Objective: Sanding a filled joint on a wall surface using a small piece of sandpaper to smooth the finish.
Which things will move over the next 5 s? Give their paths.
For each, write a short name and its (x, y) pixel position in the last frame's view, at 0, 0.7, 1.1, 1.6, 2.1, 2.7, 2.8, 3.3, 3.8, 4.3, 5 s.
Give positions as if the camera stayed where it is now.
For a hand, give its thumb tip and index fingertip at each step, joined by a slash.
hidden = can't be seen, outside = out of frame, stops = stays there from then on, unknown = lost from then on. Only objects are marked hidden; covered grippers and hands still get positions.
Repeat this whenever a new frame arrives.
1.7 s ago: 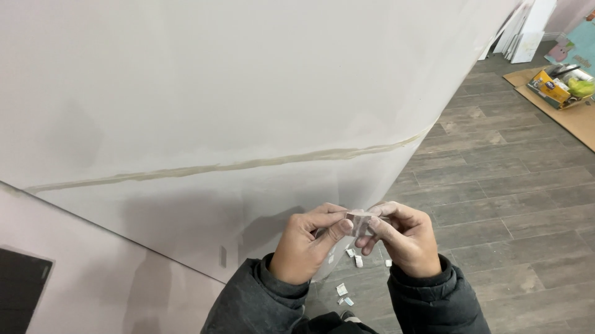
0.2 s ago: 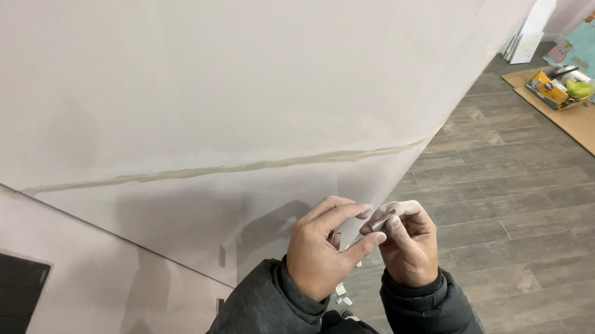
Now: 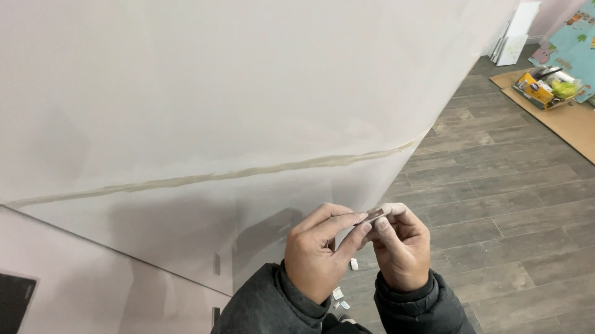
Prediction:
small folded piece of sandpaper: (374, 216) (386, 168) (387, 163) (379, 168) (379, 166) (388, 162) (375, 165) (369, 165) (372, 162) (384, 156) (394, 155)
left hand: (365, 223)/(366, 217) (328, 208)/(325, 197) (334, 217)/(331, 210) (342, 222)/(339, 214) (331, 220)/(329, 214) (338, 223)/(337, 215) (335, 221)/(333, 214) (343, 225)/(341, 217) (342, 225)/(340, 217) (349, 228)/(348, 221) (351, 230)/(352, 224)
right hand: (380, 221)/(377, 214) (393, 166)/(381, 178) (393, 162)/(382, 169) (382, 166)/(377, 176) (384, 165)/(379, 172) (393, 161)/(391, 168) (376, 166)/(376, 172) (369, 166)/(366, 169) (373, 163)/(372, 168) (386, 156)/(381, 159) (398, 155)/(395, 165)

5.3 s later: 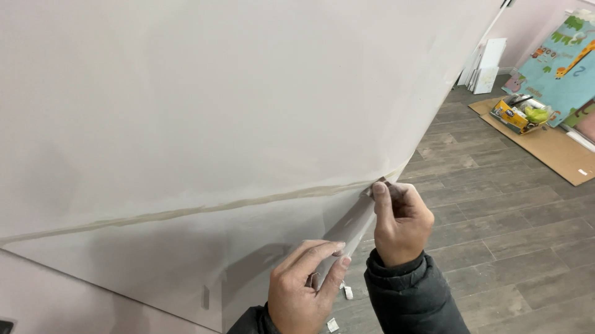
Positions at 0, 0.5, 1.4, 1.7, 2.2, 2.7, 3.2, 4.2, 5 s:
small folded piece of sandpaper: (377, 186) (388, 184) (387, 183) (392, 184) (399, 183) (373, 192) (368, 192) (369, 194) (377, 194)
right hand: (381, 185)/(377, 194) (391, 188)/(388, 199) (389, 184)/(387, 195) (394, 183)/(391, 200) (399, 182)/(394, 194) (375, 193)/(370, 204) (370, 193)/(367, 205) (372, 194)/(370, 211) (383, 188)/(373, 207)

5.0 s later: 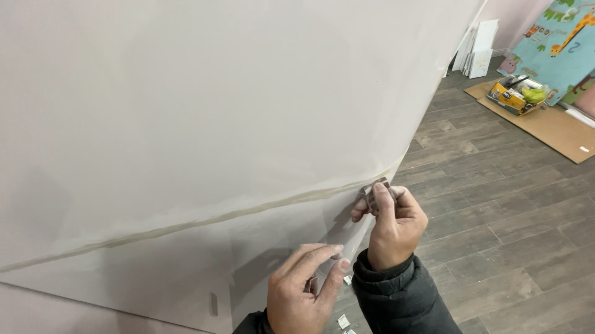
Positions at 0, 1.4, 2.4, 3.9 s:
small folded piece of sandpaper: (375, 190) (349, 199) (361, 190) (371, 184)
left hand: (344, 260)/(342, 250) (352, 243)/(346, 233) (333, 244)/(330, 234) (333, 250)/(329, 241)
right hand: (381, 185)/(372, 204) (352, 196)/(348, 206) (363, 189)/(357, 199) (368, 188)/(383, 178)

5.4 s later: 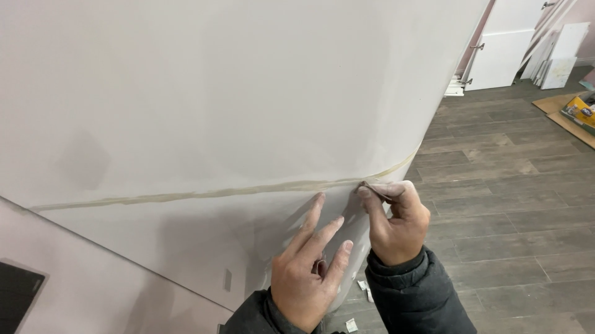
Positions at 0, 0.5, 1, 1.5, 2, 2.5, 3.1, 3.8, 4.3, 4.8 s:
small folded piece of sandpaper: (369, 188) (375, 187) (370, 187) (368, 185) (374, 184) (373, 187) (365, 184) (352, 188) stops
left hand: (347, 240)/(342, 224) (348, 240)/(342, 223) (346, 239)/(341, 224) (343, 238)/(339, 224) (348, 237)/(345, 226) (354, 241)/(349, 231) (348, 239)/(346, 232) (344, 236)/(344, 233) (337, 232)/(338, 228) (332, 231)/(334, 231)
right hand: (363, 189)/(373, 194) (368, 189)/(379, 194) (364, 188)/(373, 192) (358, 186)/(372, 194) (363, 183)/(375, 191) (361, 186)/(374, 191) (349, 185)/(366, 194) (338, 191)/(360, 200) (336, 187)/(355, 195) (336, 191)/(355, 197)

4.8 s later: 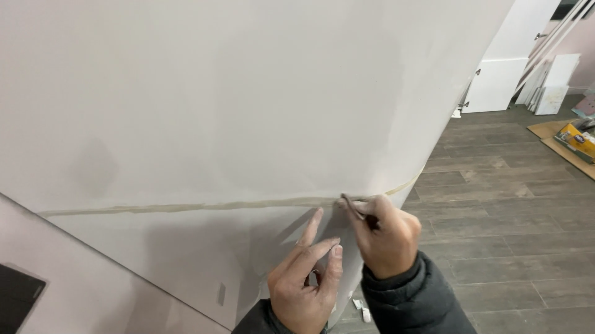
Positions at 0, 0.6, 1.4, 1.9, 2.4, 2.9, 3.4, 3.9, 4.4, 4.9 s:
small folded piece of sandpaper: (351, 205) (359, 207) (376, 204) (370, 214) (370, 214) (378, 212) (373, 211) (354, 213) (379, 235) (351, 257)
left hand: (336, 246)/(337, 246) (348, 247)/(348, 222) (309, 255)/(348, 216) (308, 247)/(304, 227) (302, 256)/(300, 237) (297, 261)/(297, 243) (295, 258)/(299, 244) (294, 263)/(298, 249) (302, 267)/(304, 248) (340, 265)/(352, 253)
right hand: (339, 206)/(358, 213) (348, 206)/(367, 218) (368, 207)/(381, 209) (360, 211)/(372, 223) (365, 218)/(377, 221) (372, 210)/(395, 209) (371, 210)/(383, 216) (355, 213)/(365, 224) (384, 232)/(392, 234) (363, 254)/(369, 253)

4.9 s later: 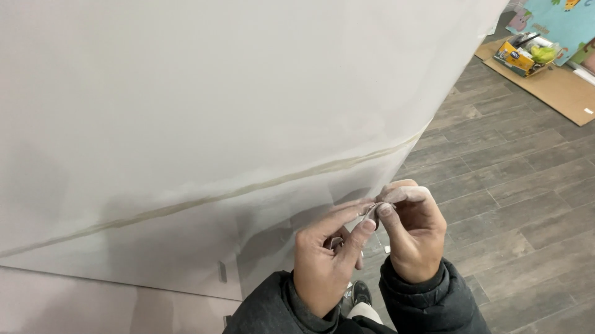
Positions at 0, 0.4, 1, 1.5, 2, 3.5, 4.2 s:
small folded piece of sandpaper: (374, 212) (377, 218) (373, 217) (367, 227) (374, 215) (398, 162) (386, 161)
left hand: (369, 223)/(375, 208) (376, 233)/(375, 217) (373, 225)/(354, 205) (363, 222)/(359, 207) (361, 220)/(362, 213) (327, 210)/(326, 203) (337, 216)/(333, 209)
right hand: (383, 205)/(388, 203) (384, 212)/(385, 210) (381, 210)/(384, 211) (367, 229)/(366, 221) (376, 220)/(375, 213) (400, 154)/(384, 178) (384, 156)/(372, 173)

